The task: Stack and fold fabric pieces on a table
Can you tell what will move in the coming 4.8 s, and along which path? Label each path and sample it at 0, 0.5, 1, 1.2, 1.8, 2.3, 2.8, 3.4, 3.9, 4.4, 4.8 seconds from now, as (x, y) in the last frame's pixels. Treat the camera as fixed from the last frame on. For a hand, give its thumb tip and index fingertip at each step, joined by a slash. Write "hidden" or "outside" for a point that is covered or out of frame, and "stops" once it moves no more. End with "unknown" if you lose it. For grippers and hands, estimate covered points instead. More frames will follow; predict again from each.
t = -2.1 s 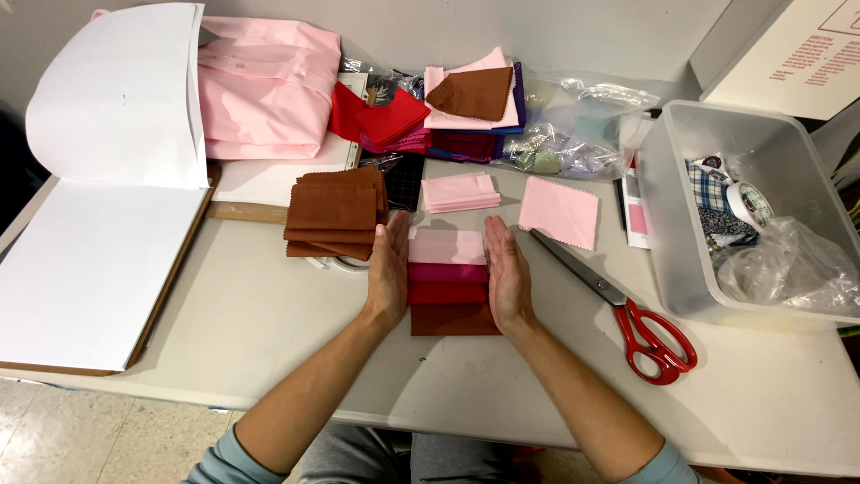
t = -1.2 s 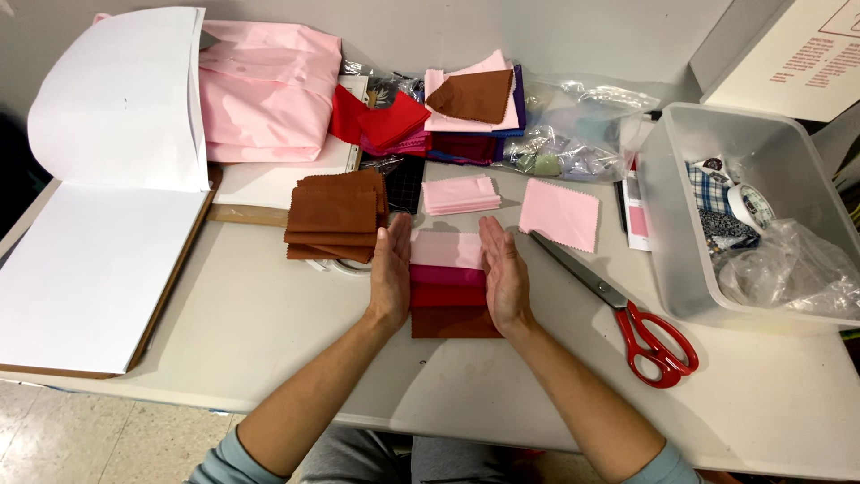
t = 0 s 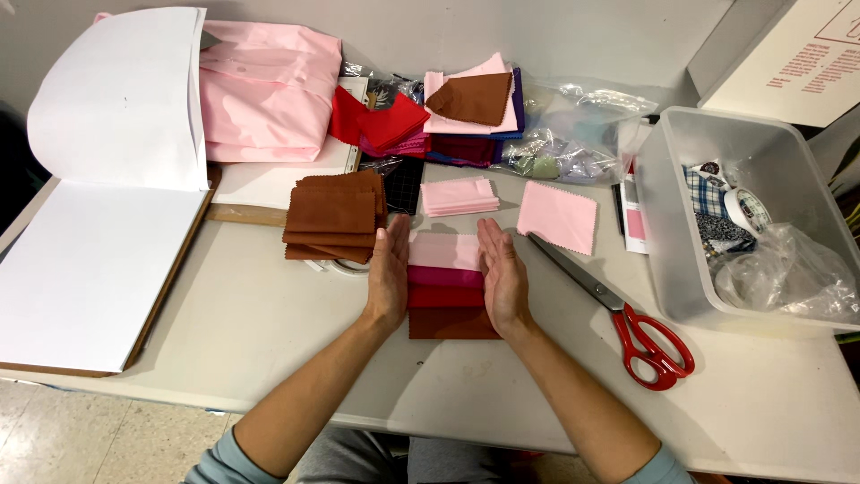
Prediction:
brown fabric swatch: (450, 323) (450, 323) (450, 323) (450, 323) (455, 323) (520, 278) (470, 267) (296, 299) (282, 302) stops
magenta fabric swatch: (445, 277) (445, 277) (452, 278) (451, 279) (452, 278) (451, 273) (450, 282) (449, 295) stops
red fabric swatch: (445, 297) (445, 297) (453, 297) (452, 298) (453, 296) (456, 291) (443, 320) stops
left hand: (377, 232)/(399, 214) (446, 273)/(451, 247) (442, 312)/(445, 261) (441, 313)/(447, 262) (439, 305)/(447, 265) (447, 287)/(443, 267) (436, 274)/(454, 248) (272, 309)/(248, 267) (390, 301)/(394, 287) (380, 324)/(382, 304) (260, 329)/(256, 321)
right hand: (511, 234)/(493, 220) (532, 224)/(528, 213) (488, 311)/(490, 274) (487, 322)/(489, 272) (484, 321)/(483, 278) (549, 267)/(540, 239) (514, 260)/(515, 233) (475, 278)/(473, 247) (474, 269)/(465, 253) (459, 281)/(461, 265) (364, 325)/(362, 294)

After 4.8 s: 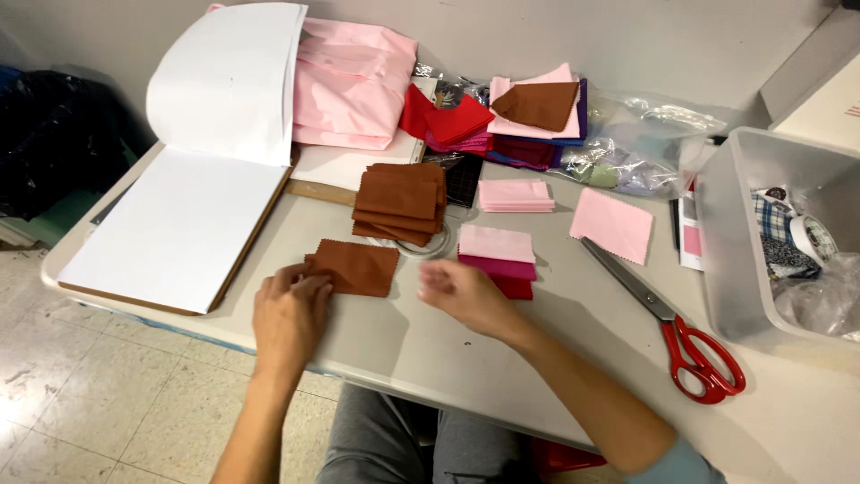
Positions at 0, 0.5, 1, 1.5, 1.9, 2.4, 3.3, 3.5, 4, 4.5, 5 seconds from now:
brown fabric swatch: (353, 268) (363, 293) (451, 313) (513, 335) (504, 342) (512, 389) (506, 379) (506, 378) (506, 349) (499, 344) (498, 345)
left hand: (328, 289)/(326, 281) (342, 321)/(342, 319) (429, 347)/(435, 342) (471, 361)/(479, 353) (475, 375)/(452, 303) (463, 403)/(477, 402) (464, 402)/(483, 386) (465, 401)/(479, 384) (469, 346)/(469, 306) (467, 343)/(471, 326) (467, 343)/(468, 328)
right hand: (423, 295)/(423, 269) (390, 302)/(392, 267) (489, 304)/(487, 293) (553, 333)/(552, 328) (561, 368)/(559, 363) (576, 424)/(552, 387) (525, 464)/(534, 395) (533, 436)/(525, 400) (531, 339)/(542, 364) (526, 336)/(549, 323) (523, 336)/(548, 324)

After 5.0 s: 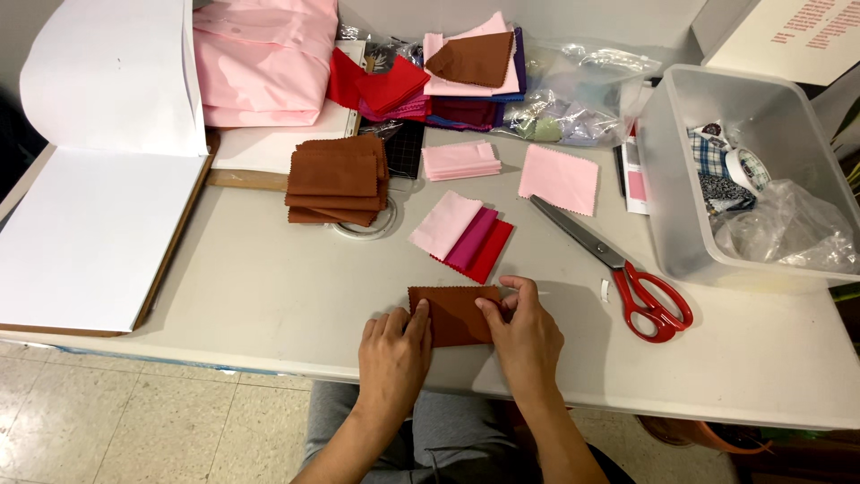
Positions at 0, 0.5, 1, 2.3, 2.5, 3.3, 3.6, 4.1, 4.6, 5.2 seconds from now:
brown fabric swatch: (454, 315) (455, 315) (456, 314) (462, 315) (460, 318) (458, 327) (459, 327) (464, 354) (454, 375) (449, 370)
left hand: (424, 317)/(423, 302) (426, 317)/(424, 301) (424, 319)/(437, 311) (449, 353)/(450, 338) (439, 349)/(438, 317) (425, 357)/(380, 289) (435, 359)/(415, 292) (427, 373)/(425, 353) (380, 382)/(415, 382) (409, 380)/(420, 373)
right hand: (480, 302)/(503, 286) (482, 302)/(504, 285) (484, 305)/(507, 288) (482, 310)/(501, 261) (482, 303)/(488, 277) (485, 360)/(512, 269) (503, 364)/(479, 366) (508, 435)/(508, 440) (497, 416)/(507, 370) (502, 397)/(481, 392)

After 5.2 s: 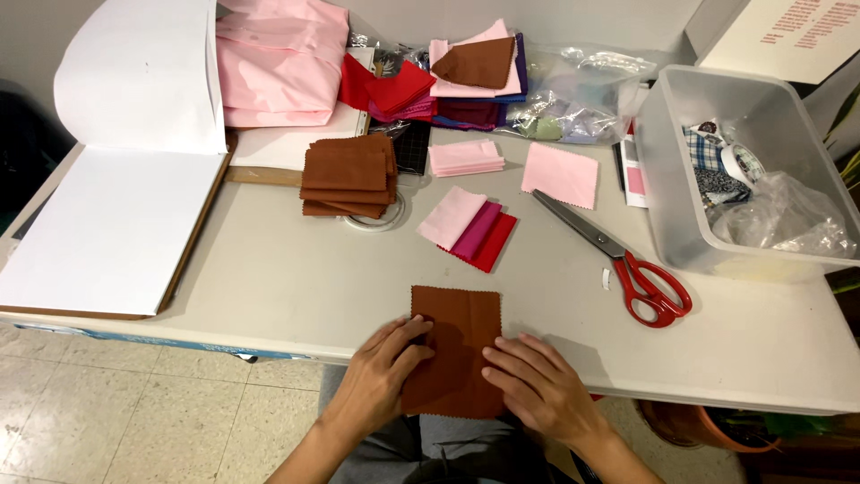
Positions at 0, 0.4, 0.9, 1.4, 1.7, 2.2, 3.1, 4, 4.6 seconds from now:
brown fabric swatch: (454, 350) (453, 314) (455, 315) (453, 317) (454, 316) (456, 317) (418, 282) (414, 283) (441, 282)
magenta fabric swatch: (477, 230) (477, 230) (477, 230) (477, 230) (477, 230) (477, 230) (460, 234) (456, 221) (461, 233)
left hand: (416, 359)/(427, 351) (433, 350)/(424, 313) (426, 311)/(409, 273) (422, 307)/(408, 272) (421, 305)/(412, 276) (439, 326)/(452, 312) (408, 302)/(408, 289) (406, 306)/(409, 288) (425, 295)/(427, 275)
right hand: (505, 375)/(485, 369) (499, 338)/(520, 359) (487, 313)/(502, 281) (484, 314)/(500, 284) (483, 316)/(499, 286) (483, 317)/(485, 311) (476, 234)/(457, 227) (475, 226)/(466, 217) (476, 240)/(474, 236)

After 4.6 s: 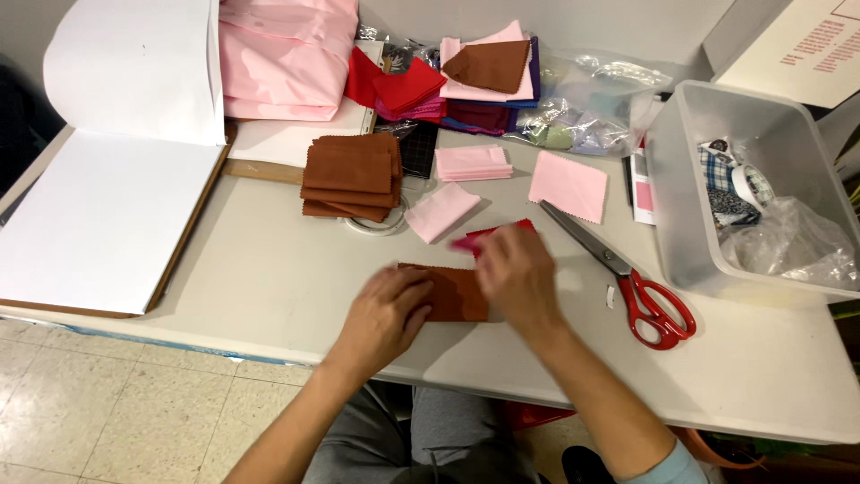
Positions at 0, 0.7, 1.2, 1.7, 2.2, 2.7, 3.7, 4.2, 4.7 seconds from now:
magenta fabric swatch: (469, 243) (445, 285) (448, 282) (443, 286) (428, 268) (444, 294) (497, 228) stops
left hand: (428, 305)/(431, 285) (419, 304)/(418, 279) (409, 290)/(419, 283) (404, 278)/(406, 261) (424, 275)/(407, 244) (417, 301)/(419, 279) (420, 313)/(409, 270) (403, 314)/(408, 302) (405, 316)/(412, 312)
right hand: (483, 251)/(481, 247) (478, 292)/(476, 275) (471, 281)/(475, 263) (468, 275)/(471, 261) (457, 277)/(459, 264) (471, 299)/(472, 272) (525, 224)/(539, 190) (496, 309)/(503, 279) (471, 304)/(499, 263)

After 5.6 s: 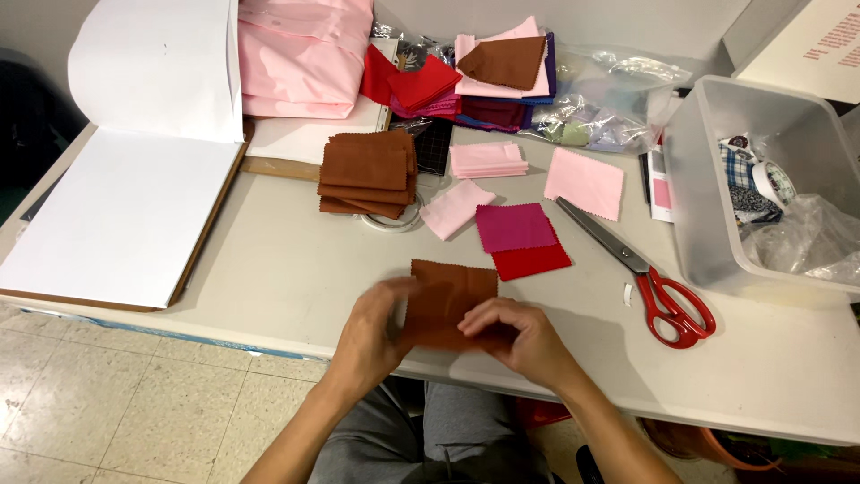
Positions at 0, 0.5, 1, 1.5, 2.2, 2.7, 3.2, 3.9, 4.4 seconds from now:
brown fabric swatch: (451, 304) (453, 325) (395, 302) (345, 296) (345, 298) (345, 298) (345, 298) (345, 295) (341, 310)
brown fabric swatch: (364, 167) (364, 167) (364, 167) (359, 164) (356, 167) (357, 181) (358, 187) (448, 338) (432, 320)
left hand: (411, 333)/(420, 281) (417, 366)/(417, 338) (358, 339)/(370, 328) (278, 351)/(318, 323) (339, 206)/(310, 148) (330, 202)/(339, 186) (334, 202)/(340, 197) (402, 366)/(383, 325) (364, 377)/(361, 340)
right hand: (471, 342)/(464, 335) (498, 371)/(500, 359) (451, 313)/(436, 317) (400, 177)/(408, 161) (387, 204)/(380, 190) (401, 200)/(387, 199) (403, 201)/(392, 200) (506, 374)/(488, 375) (479, 362)/(467, 354)

